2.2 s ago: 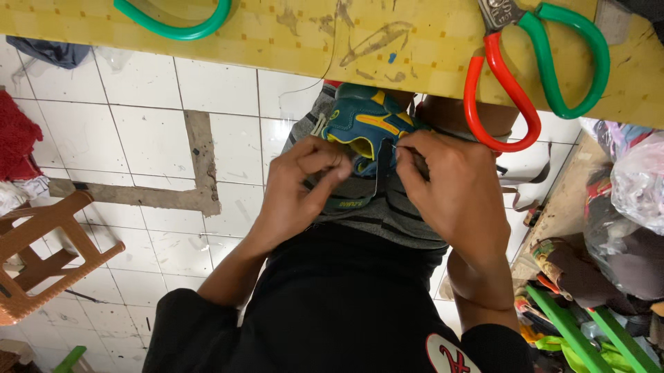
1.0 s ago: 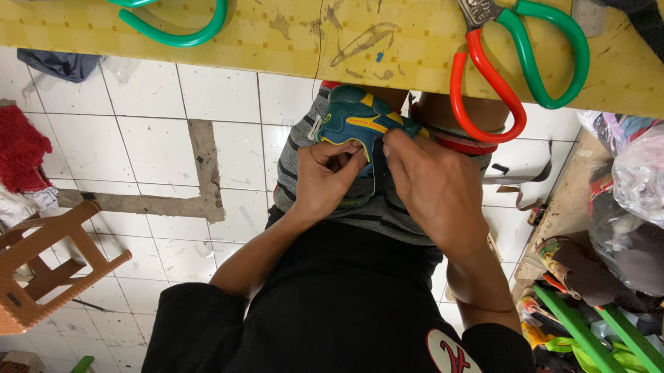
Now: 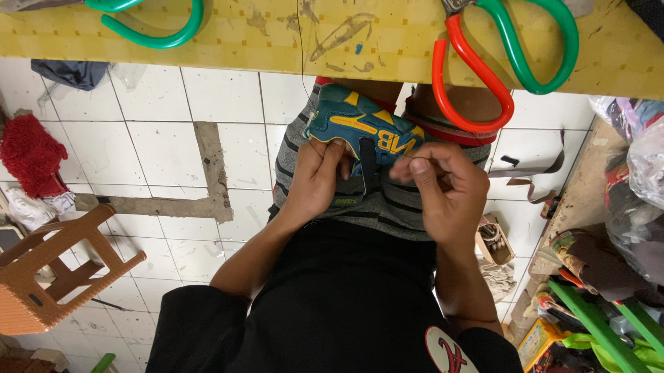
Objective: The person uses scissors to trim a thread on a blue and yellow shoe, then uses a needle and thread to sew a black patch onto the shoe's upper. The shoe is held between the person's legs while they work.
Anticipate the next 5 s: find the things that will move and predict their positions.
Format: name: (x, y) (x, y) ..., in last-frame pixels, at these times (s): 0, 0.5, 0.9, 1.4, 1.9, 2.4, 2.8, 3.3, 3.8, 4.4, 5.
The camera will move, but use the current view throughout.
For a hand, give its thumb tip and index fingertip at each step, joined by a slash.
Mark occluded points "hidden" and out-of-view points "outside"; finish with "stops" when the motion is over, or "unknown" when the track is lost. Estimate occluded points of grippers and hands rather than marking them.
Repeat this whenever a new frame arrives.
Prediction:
left hand: (337, 136)/(355, 156) (353, 140)/(361, 165) (342, 146)/(349, 174) (337, 146)/(340, 173) (324, 153)/(341, 157) (355, 164)/(353, 172) (350, 157)/(356, 160) (350, 149)/(357, 149) (347, 150)/(351, 153) (370, 150)/(334, 169) (369, 146)/(359, 169)
right hand: (413, 163)/(405, 162) (400, 140)/(395, 132) (411, 182)/(415, 186) (422, 169)/(427, 150) (397, 155)/(392, 155) (384, 158)/(377, 150) (386, 158)/(376, 149) (384, 156)/(373, 147) (384, 156)/(375, 148) (494, 129)/(513, 110) (391, 169)/(390, 151)

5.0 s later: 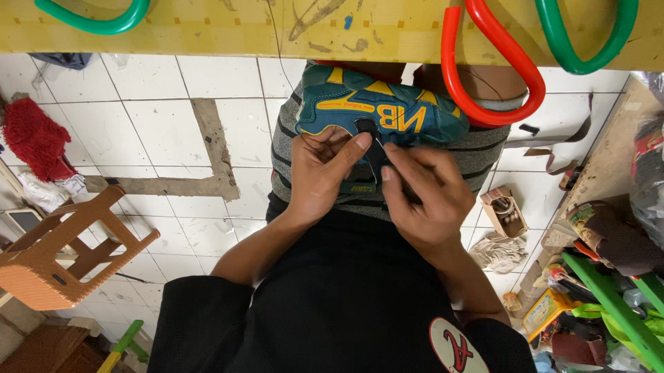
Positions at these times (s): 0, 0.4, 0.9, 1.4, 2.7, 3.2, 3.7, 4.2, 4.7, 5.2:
left hand: (367, 135)/(357, 161) (366, 134)/(356, 162) (365, 135)/(352, 165) (365, 136)/(357, 164) (367, 138)/(358, 164) (366, 136)/(356, 167) (368, 133)/(353, 167) (365, 135)/(358, 167) (364, 135)/(358, 164) (369, 143)/(363, 149)
right hand: (391, 163)/(390, 144) (391, 151)/(388, 136) (391, 156)/(388, 138) (396, 157)/(389, 136) (401, 150)/(384, 124) (398, 152)/(376, 128) (406, 150)/(381, 127) (407, 152)/(380, 128) (403, 154)/(386, 125) (394, 156)/(383, 135)

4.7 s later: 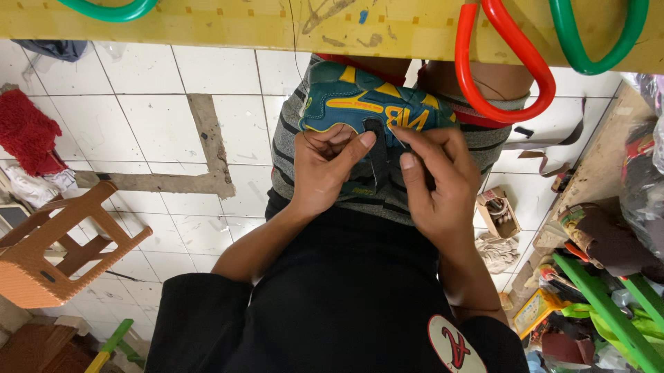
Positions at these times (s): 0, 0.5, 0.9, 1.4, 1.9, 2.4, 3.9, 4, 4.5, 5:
left hand: (371, 133)/(363, 161) (375, 141)/(368, 147) (377, 139)/(366, 148) (376, 139)/(366, 149) (376, 140)/(353, 161) (377, 147)/(367, 155) (360, 135)/(351, 147) (360, 134)/(350, 150) (363, 131)/(361, 134) (367, 128)/(368, 141)
right hand: (411, 151)/(395, 122) (402, 153)/(392, 132) (401, 155)/(391, 134) (397, 154)/(387, 135) (387, 144)/(392, 155) (386, 136)/(398, 149) (391, 135)/(404, 147) (393, 134)/(404, 145) (407, 152)/(400, 155) (407, 144)/(401, 134)

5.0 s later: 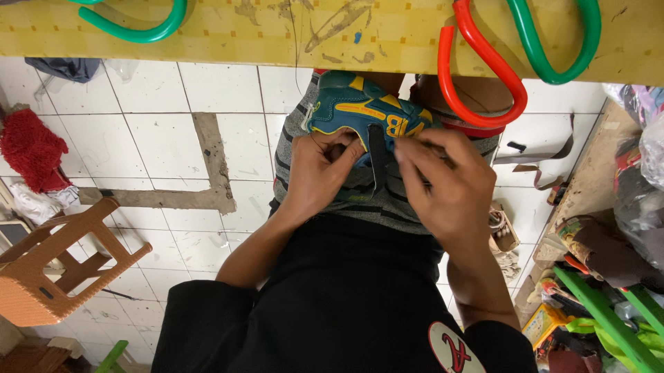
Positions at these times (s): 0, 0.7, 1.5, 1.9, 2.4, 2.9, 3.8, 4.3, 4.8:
blue and yellow shoe: (367, 111) (363, 111) (359, 109) (364, 112) (365, 116) (364, 117) (357, 112) (341, 121) (336, 130)
left hand: (363, 134)/(365, 147) (354, 128)/(347, 166) (315, 143)/(325, 170) (340, 143)/(349, 135) (361, 145)/(366, 149) (351, 147)/(356, 154) (364, 151)/(357, 148) (340, 152)/(336, 147) (342, 172)/(332, 173)
right hand: (400, 148)/(394, 138) (413, 168)/(412, 173) (385, 143)/(386, 143) (395, 149)/(384, 146) (394, 148)/(380, 141) (393, 149)/(378, 140) (390, 149)/(378, 142) (484, 98)/(490, 99) (382, 176)/(375, 183)

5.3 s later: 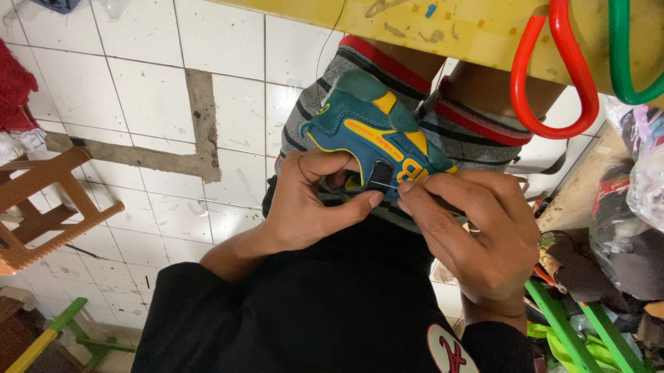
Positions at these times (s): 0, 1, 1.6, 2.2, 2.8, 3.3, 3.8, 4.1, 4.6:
sewing needle: (386, 184) (392, 186) (391, 187) (395, 188) (401, 189) (403, 190) (407, 191) (409, 192) hidden
right hand: (403, 184)/(403, 186) (416, 186)/(408, 189) (412, 186)/(406, 190) (421, 185)/(409, 189) (426, 186)/(414, 189) (433, 188)/(418, 191) stops

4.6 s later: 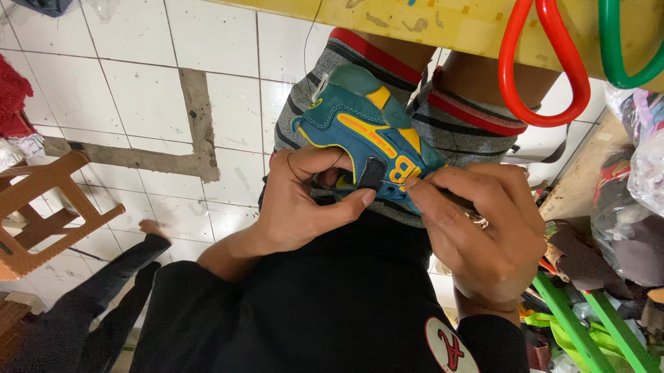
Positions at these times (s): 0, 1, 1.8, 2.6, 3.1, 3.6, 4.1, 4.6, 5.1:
blue and yellow shoe: (367, 131) (368, 122) (370, 119) (378, 116) (378, 114) (385, 107) (384, 104) (385, 111) (387, 112)
left hand: (370, 191)/(357, 185) (375, 180)/(354, 182) (378, 174)/(359, 179) (384, 163)/(379, 167) (389, 161)/(383, 141) (371, 149)/(379, 143) (373, 142)/(376, 138) (381, 142)/(386, 133) (379, 147)/(388, 141)
right hand: (424, 179)/(408, 180) (422, 167)/(397, 164) (420, 168)/(396, 161) (403, 155)/(396, 152) (403, 149)/(396, 154) (419, 148)/(411, 152) (415, 145)/(415, 158) (412, 149)/(413, 158) (407, 152)/(409, 155)

